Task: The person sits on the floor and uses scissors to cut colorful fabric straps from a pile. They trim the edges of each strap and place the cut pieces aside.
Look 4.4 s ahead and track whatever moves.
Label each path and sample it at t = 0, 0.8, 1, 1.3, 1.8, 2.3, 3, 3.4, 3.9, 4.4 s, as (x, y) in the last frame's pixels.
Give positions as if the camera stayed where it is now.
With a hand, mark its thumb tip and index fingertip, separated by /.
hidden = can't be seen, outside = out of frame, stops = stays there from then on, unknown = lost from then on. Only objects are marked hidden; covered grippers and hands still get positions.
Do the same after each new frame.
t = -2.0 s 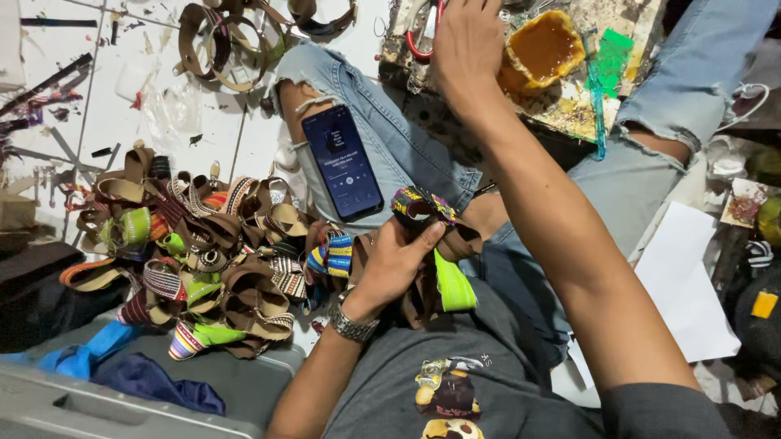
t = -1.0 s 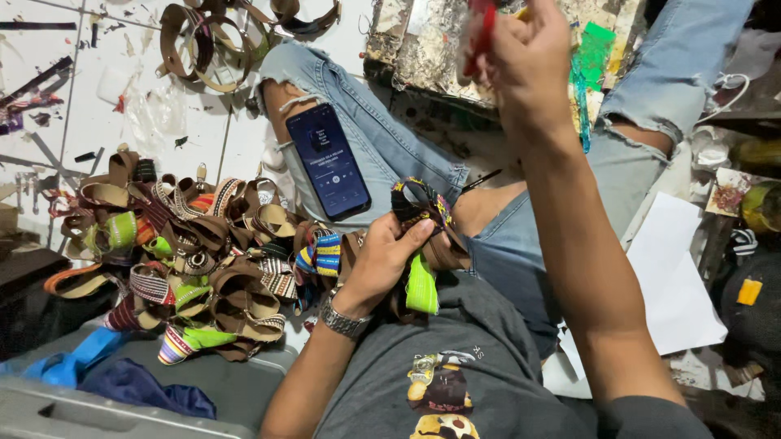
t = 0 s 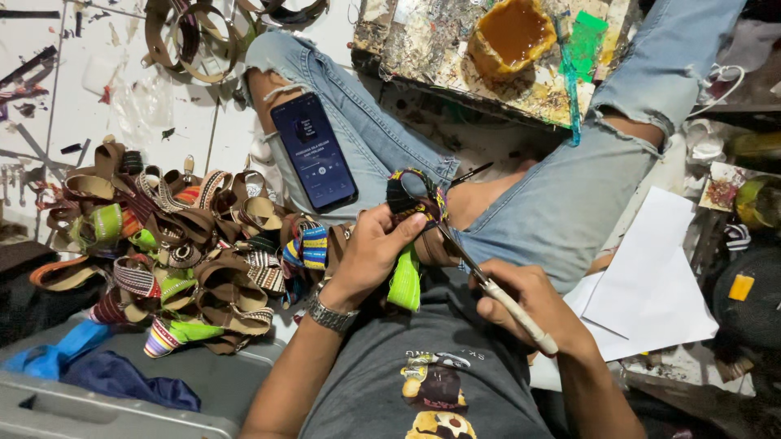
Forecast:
red and white handled scissors: (486, 283) (484, 282) (486, 283) (503, 282) (522, 254) (539, 245) (534, 230) (528, 229) (525, 278) (509, 286)
black strap with yellow pattern: (416, 196) (422, 198) (427, 199) (427, 202) (463, 208) (470, 214) (464, 198) (463, 199) (445, 193) (459, 199)
lime green strap: (406, 278) (408, 278) (410, 278) (412, 279) (438, 293) (444, 290) (427, 272) (429, 269) (425, 265) (431, 270)
pink striped strap with brown backing: hidden hidden hidden hidden (383, 237) (401, 227) hidden hidden hidden hidden
left hand: (414, 219)/(418, 223) (431, 211)/(437, 218) (437, 215)/(441, 222) (443, 213)/(454, 213) (474, 225)/(478, 221) (476, 262)/(459, 264) (449, 234)/(437, 227) (450, 240)/(465, 218) (441, 239)/(463, 206) (451, 243)/(475, 212)
right hand: (472, 299)/(467, 287) (464, 296)/(463, 285) (467, 298)/(467, 286) (479, 295)/(481, 277) (479, 254)/(501, 237) (496, 238)/(516, 218) (490, 222)/(511, 208) (487, 219)/(508, 204) (503, 295)/(502, 269) (489, 304)/(489, 277)

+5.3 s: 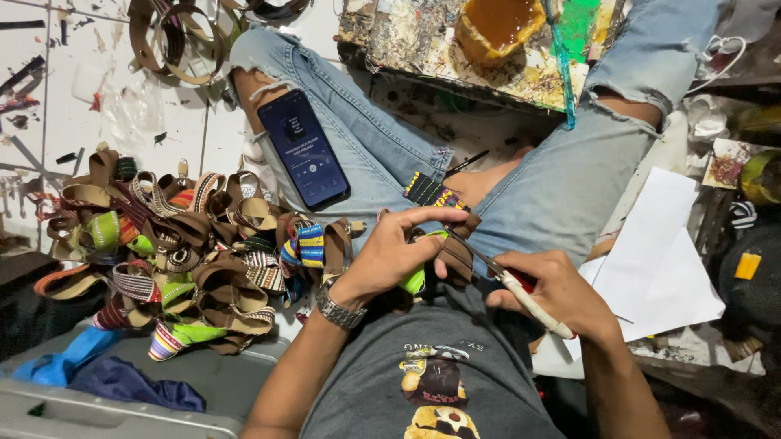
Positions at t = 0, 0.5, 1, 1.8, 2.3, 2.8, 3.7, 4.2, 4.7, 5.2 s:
red and white handled scissors: (506, 278) (563, 256) (623, 238) (580, 222) (467, 255) (510, 216) (513, 267) (505, 267) (502, 267) (524, 269)
black strap with yellow pattern: (437, 198) (438, 189) (571, 195) (606, 174) (609, 203) stops
lime green strap: (421, 266) (424, 268) (439, 266) (406, 251) (405, 287) (435, 234) (436, 197) (445, 201) (444, 201) (440, 184)
left hand: (441, 240)/(469, 211) (440, 244)/(463, 202) (457, 245)/(481, 219) (412, 232)/(428, 200) (425, 260)/(426, 264) (447, 252)/(457, 221) (450, 180)/(449, 191) (458, 181)/(463, 188) (454, 179)/(463, 183) (443, 187)/(458, 174)
right hand: (487, 298)/(489, 275) (513, 261)/(523, 240) (570, 229)/(602, 212) (580, 210)/(592, 192) (444, 268)/(449, 240) (479, 225)/(490, 196) (494, 281)/(488, 256) (482, 285)/(485, 261) (481, 281)/(482, 264) (494, 279)/(497, 257)

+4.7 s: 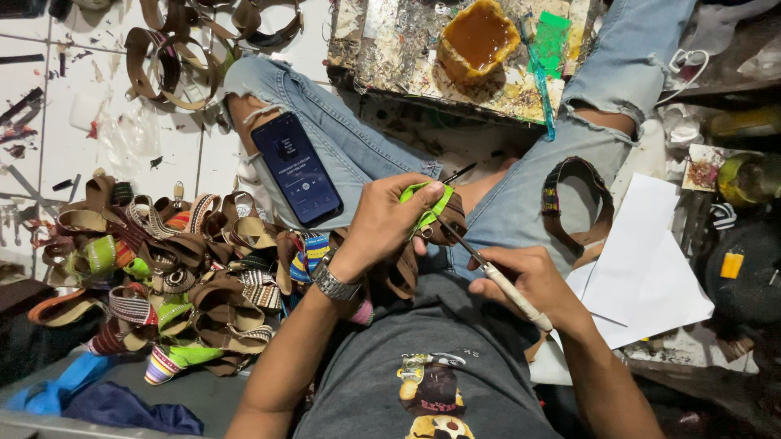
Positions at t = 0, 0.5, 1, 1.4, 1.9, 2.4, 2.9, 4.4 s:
red and white handled scissors: (489, 270) (510, 270) (470, 248) (492, 210) (507, 211) (483, 277) (476, 274) (468, 275)
lime green strap: (430, 207) (424, 191) (427, 218) (439, 203) (426, 190) (420, 191) (430, 197) (433, 194)
left hand: (437, 187)/(446, 190) (427, 194)/(442, 182) (416, 195)/(444, 210) (433, 241)/(423, 222) (427, 236)/(450, 211) (403, 229)/(431, 207) (403, 230)/(439, 208) (404, 233)/(439, 203)
right hand: (470, 284)/(470, 267) (481, 281)/(484, 260) (437, 250)/(449, 227) (451, 213)/(468, 200) (474, 212)/(482, 200) (465, 293)/(467, 277) (460, 288)/(458, 280) (448, 290)/(450, 279)

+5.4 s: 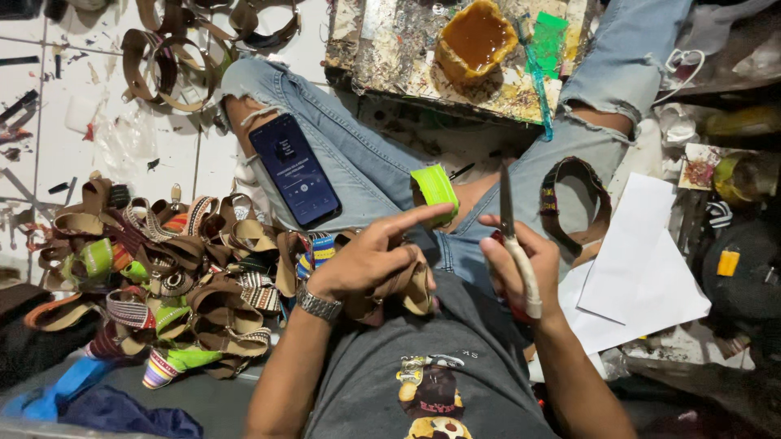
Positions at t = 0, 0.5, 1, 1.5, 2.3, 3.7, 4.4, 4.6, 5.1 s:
red and white handled scissors: (510, 241) (587, 232) (592, 190) (633, 230) (482, 241) (505, 225) (511, 221) (513, 220) (504, 222)
lime green strap: (434, 193) (530, 201) (589, 154) (582, 159) stops
pink and olive woven strap: hidden hidden hidden hidden hidden (412, 218) (447, 219) (441, 219) (438, 221)
pink striped strap with brown backing: (366, 310) (380, 313) (377, 313) (375, 324) (358, 324) (375, 289) (385, 284) (385, 277) (375, 276)
blue and yellow striped strap: (315, 252) (315, 252) (315, 252) (315, 252) (305, 252) (339, 218) (348, 227) (351, 230) (332, 232)
left hand: (413, 262)/(453, 212) (426, 266)/(465, 235) (431, 273)/(436, 253) (397, 306)/(411, 281) (350, 281)/(352, 243) (385, 223)/(382, 241) (396, 216)/(382, 194) (375, 223)/(366, 203) (297, 205)/(286, 185)
right hand: (485, 242)/(481, 223) (548, 222)/(543, 232) (595, 190)/(598, 186) (602, 218)/(606, 204) (454, 245)/(452, 238) (470, 229)/(477, 210) (468, 219)/(484, 202) (479, 218)/(491, 204) (473, 221)/(481, 210)

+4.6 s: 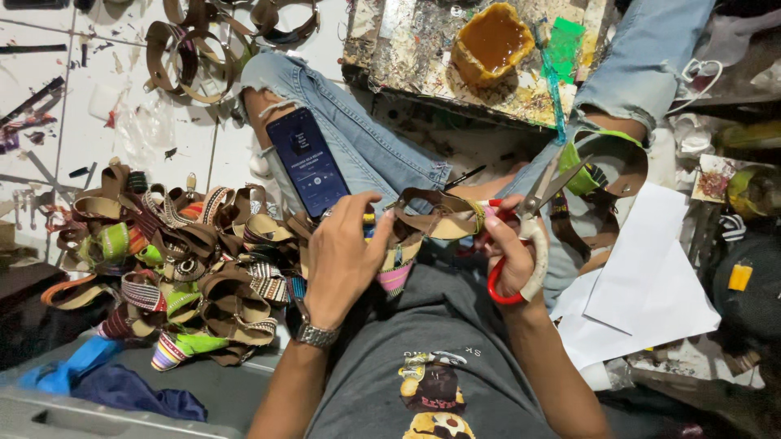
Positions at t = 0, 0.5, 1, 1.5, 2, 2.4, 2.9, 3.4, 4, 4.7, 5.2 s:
red and white handled scissors: (526, 219) (516, 221) (518, 220) (527, 217) (511, 218) (473, 263) (461, 265) (454, 263) stops
pink and olive woven strap: (454, 216) (450, 218) (449, 216) (445, 203) (400, 173) (390, 175) stops
pink striped strap with brown backing: (395, 271) (386, 270) (386, 270) (387, 261) (387, 252) (382, 246) (380, 247) (377, 249) stops
left hand: (389, 216)/(381, 196) (314, 195)/(303, 176) (316, 196)/(308, 179) (438, 245)/(419, 227) (415, 203)/(423, 225) (414, 196)/(424, 222) (400, 201)/(425, 216) (403, 205)/(428, 219) (399, 203)/(422, 218) (398, 204)/(422, 217) (394, 203)/(420, 210)
right hand: (491, 217)/(504, 204) (486, 220)/(493, 209) (487, 219)/(494, 209) (502, 217)/(505, 196) (471, 212)/(480, 188) (451, 277)/(456, 262) (442, 280)/(447, 265) (437, 276)/(437, 265) (437, 276)/(438, 273) (434, 276)/(435, 271) (431, 274)/(430, 268)

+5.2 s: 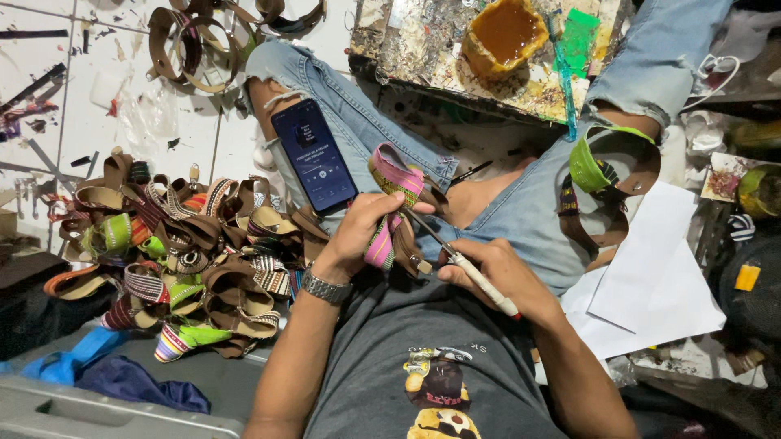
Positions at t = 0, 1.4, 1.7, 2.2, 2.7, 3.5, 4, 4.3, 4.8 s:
red and white handled scissors: (458, 259) (624, 190) (652, 197) (663, 205) (535, 248) (537, 232) (514, 277) (501, 275) (498, 274)
pink and olive woven strap: (398, 173) (592, 155) (593, 159) (612, 160) (539, 188) (490, 194) (463, 177) stops
pink striped strap with brown backing: (381, 245) (402, 272) (396, 275) (398, 250) (402, 222) (402, 222) hidden hidden hidden
left hand: (402, 198)/(428, 206) (441, 232)/(459, 236) (433, 234)/(453, 232) (446, 219)/(452, 190) (518, 231)/(515, 220) (475, 219)/(471, 231) (447, 200)/(445, 214) (446, 201)/(444, 217) (446, 196)/(442, 223)
right hand: (439, 271)/(438, 265) (614, 179)/(625, 175) (634, 186)/(645, 167) (635, 193)/(639, 188) (530, 244)/(514, 245) (499, 226)/(509, 253) (499, 277)/(492, 287) (488, 272)/(493, 300) (483, 272)/(488, 295)

